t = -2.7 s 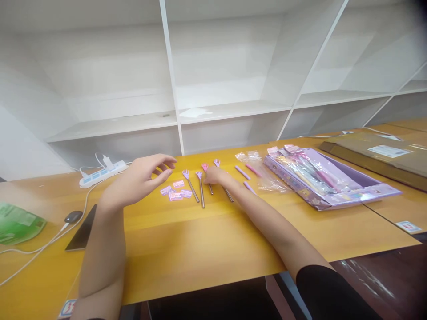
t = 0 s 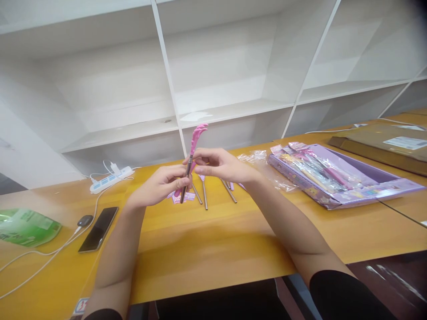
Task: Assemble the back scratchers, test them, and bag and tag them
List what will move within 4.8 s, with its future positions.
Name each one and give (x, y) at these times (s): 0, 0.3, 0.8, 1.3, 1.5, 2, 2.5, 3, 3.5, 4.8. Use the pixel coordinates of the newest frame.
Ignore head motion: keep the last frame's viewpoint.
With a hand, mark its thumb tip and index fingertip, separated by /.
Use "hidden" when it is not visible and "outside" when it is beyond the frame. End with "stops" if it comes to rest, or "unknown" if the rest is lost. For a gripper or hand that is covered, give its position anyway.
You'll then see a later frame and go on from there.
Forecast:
pink claw back scratcher with telescopic metal shaft: (191, 161) (201, 163) (223, 134) (216, 134) (213, 135) (197, 149) (199, 153) (201, 153) (198, 158) (189, 164)
pink handle sleeve: (179, 188) (182, 181) (176, 170) (164, 166) (159, 166) (142, 170) (143, 177) (136, 179) (155, 178) (172, 175)
left hand: (194, 180)/(189, 192) (190, 178)/(184, 192) (172, 177)/(180, 188) (171, 167)/(180, 157) (168, 166)/(179, 156) (158, 164)/(168, 162) (141, 158)/(157, 165) (128, 158)/(145, 167) (150, 165)/(162, 173) (187, 177)/(188, 166)
right hand: (190, 172)/(188, 169) (198, 156)/(200, 161) (232, 121)/(237, 126) (227, 127)/(223, 130) (226, 128)/(221, 131) (222, 129)/(228, 130) (221, 130)/(224, 130) (219, 133)/(221, 133) (209, 139)/(212, 139) (207, 155)/(203, 145)

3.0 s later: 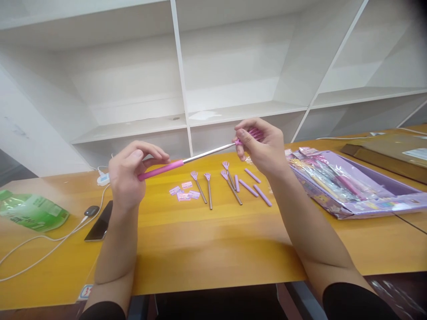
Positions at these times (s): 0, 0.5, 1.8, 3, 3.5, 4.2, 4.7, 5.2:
pink claw back scratcher with telescopic metal shaft: (222, 148) (218, 154) (213, 158) (204, 139) (223, 126) (229, 119) (228, 121) (222, 120)
pink handle sleeve: (161, 170) (176, 170) (188, 170) hidden hidden (104, 139) (100, 142) (112, 141)
left hand: (144, 151)/(159, 160) (164, 158)/(175, 167) (198, 174)/(199, 163) (161, 147)/(160, 146) (131, 146)/(130, 142) (117, 145)/(109, 139) (119, 145)/(105, 145) (129, 141)/(120, 144)
right hand: (235, 131)/(235, 131) (225, 137)/(226, 137) (222, 152)/(218, 142) (237, 134)/(235, 137) (298, 105)/(305, 117) (332, 107)/(340, 100) (322, 108)/(319, 105) (308, 105)/(300, 105)

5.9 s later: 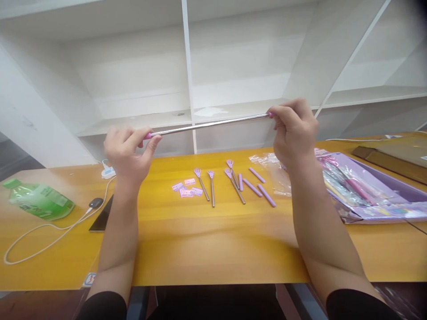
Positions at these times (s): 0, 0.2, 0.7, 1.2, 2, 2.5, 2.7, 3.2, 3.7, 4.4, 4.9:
pink claw back scratcher with telescopic metal shaft: (217, 124) (219, 127) (205, 152) (206, 152) (204, 156) (202, 154) (200, 146) (205, 127) (222, 123) (224, 117) (220, 122)
pink handle sleeve: (147, 137) (156, 140) (168, 153) (167, 153) (156, 151) (145, 147) (124, 141) (49, 140) (44, 144) (51, 139) (63, 139)
left hand: (161, 136)/(153, 136) (173, 139)/(165, 139) (202, 154)/(194, 152) (200, 153)/(196, 151) (199, 155)/(202, 153) (193, 153)/(190, 151) (175, 145)/(173, 143) (107, 146)/(105, 137) (104, 145)/(102, 136) (109, 133)/(105, 132) (119, 134)/(113, 133)
right hand: (280, 113)/(264, 115) (275, 117)/(259, 120) (222, 152)/(209, 151) (225, 153)/(211, 151) (218, 157)/(207, 156) (219, 154)/(207, 155) (236, 145)/(219, 148) (301, 118)/(288, 121) (348, 105)/(334, 112) (328, 106)/(339, 103) (314, 110)/(317, 116)

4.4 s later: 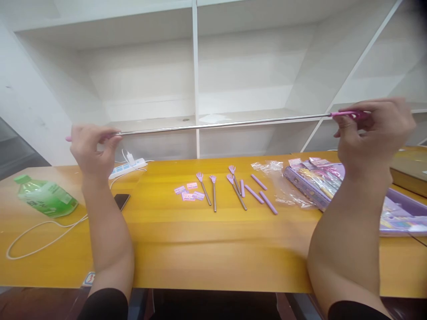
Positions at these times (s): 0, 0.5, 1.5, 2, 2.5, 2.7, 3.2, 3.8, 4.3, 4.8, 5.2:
pink claw back scratcher with telescopic metal shaft: (230, 124) (226, 129) (217, 136) (218, 149) (217, 167) (216, 167) (215, 167) (212, 165) (211, 154) (203, 134) (221, 131)
pink handle sleeve: (70, 139) (80, 139) (115, 143) (135, 151) (160, 165) (163, 162) (161, 158) (161, 156) (149, 148) (78, 137) (73, 140)
left hand: (122, 135)/(117, 134) (130, 136)/(124, 135) (163, 141)/(161, 140) (183, 150)/(182, 149) (208, 163)/(211, 164) (213, 166)/(213, 167) (210, 166)/(212, 164) (207, 164)/(209, 163) (193, 152)/(195, 152) (121, 139)/(121, 133) (118, 141)/(118, 136)
right hand: (330, 117)/(339, 116) (315, 121)/(319, 127) (273, 131)/(272, 135) (264, 145)/(255, 149) (235, 168)/(220, 167) (232, 170)/(220, 172) (222, 169)/(225, 169) (221, 166)/(225, 169) (231, 156)/(236, 157) (281, 132)/(278, 133) (327, 121)/(320, 130)

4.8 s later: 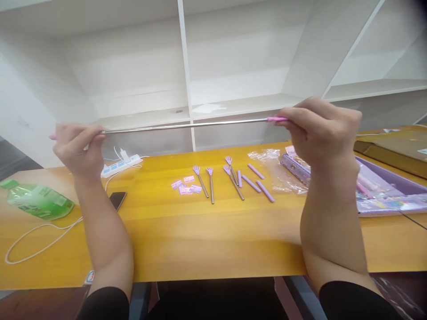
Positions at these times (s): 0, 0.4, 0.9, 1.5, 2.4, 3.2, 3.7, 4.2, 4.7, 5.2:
pink claw back scratcher with telescopic metal shaft: (192, 125) (212, 121) (223, 114) (222, 113) (213, 120) (213, 133) (198, 147) (179, 126) (179, 127) (197, 142)
pink handle sleeve: (55, 137) (50, 141) (58, 137) (52, 139) (96, 141) (136, 155) (148, 151) (164, 143) (169, 147) (176, 156)
clear plastic bag: (276, 170) (276, 170) (276, 170) (276, 170) (276, 170) (276, 170) (276, 170) (280, 166) (267, 161) (244, 150)
left hand: (105, 136)/(104, 129) (102, 139)/(103, 133) (112, 135)/(111, 128) (109, 135)/(109, 126) (149, 132)/(149, 132) (181, 143)/(185, 142) (190, 150)/(192, 147) (169, 143)/(169, 148) (175, 148)/(176, 149) (200, 159)/(201, 167)
right hand: (275, 118)/(272, 119) (323, 103)/(315, 114) (331, 103)/(330, 95) (333, 105)/(326, 93) (288, 116)/(275, 110) (260, 133)/(242, 127) (226, 150)/(216, 147) (271, 137)/(278, 144) unknown

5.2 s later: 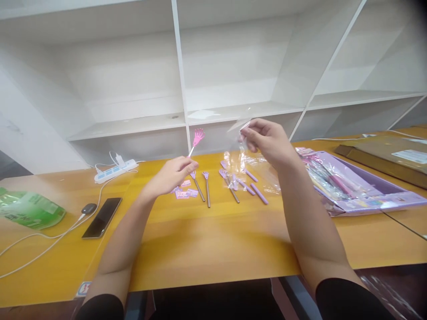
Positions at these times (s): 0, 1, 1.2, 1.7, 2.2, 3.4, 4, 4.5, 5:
pink claw back scratcher with telescopic metal shaft: (193, 148) (175, 146) (179, 146) (179, 138) (202, 144) (200, 149) (201, 148) (190, 149) (168, 140)
pink handle sleeve: (173, 161) (186, 180) (191, 182) (200, 156) (230, 147) (226, 152) (226, 150) (215, 154) (195, 151)
clear plastic bag: (237, 155) (183, 145) (177, 143) (160, 155) (131, 141) (129, 143) (138, 143) (161, 143) (136, 130)
left hand: (197, 163)/(197, 172) (200, 156)/(194, 163) (206, 161)/(199, 166) (199, 156)/(196, 161) (156, 136)/(155, 145) (152, 136)/(153, 139) (165, 140)/(163, 141) (191, 151)/(187, 150) (176, 141)/(173, 142)
right hand: (240, 130)/(245, 135) (193, 166)/(187, 170) (196, 162)/(186, 171) (201, 146)/(202, 163) (228, 146)/(224, 153) (225, 154)/(217, 157) (225, 151)/(216, 154) (210, 156)/(209, 160) (214, 160)/(216, 157)

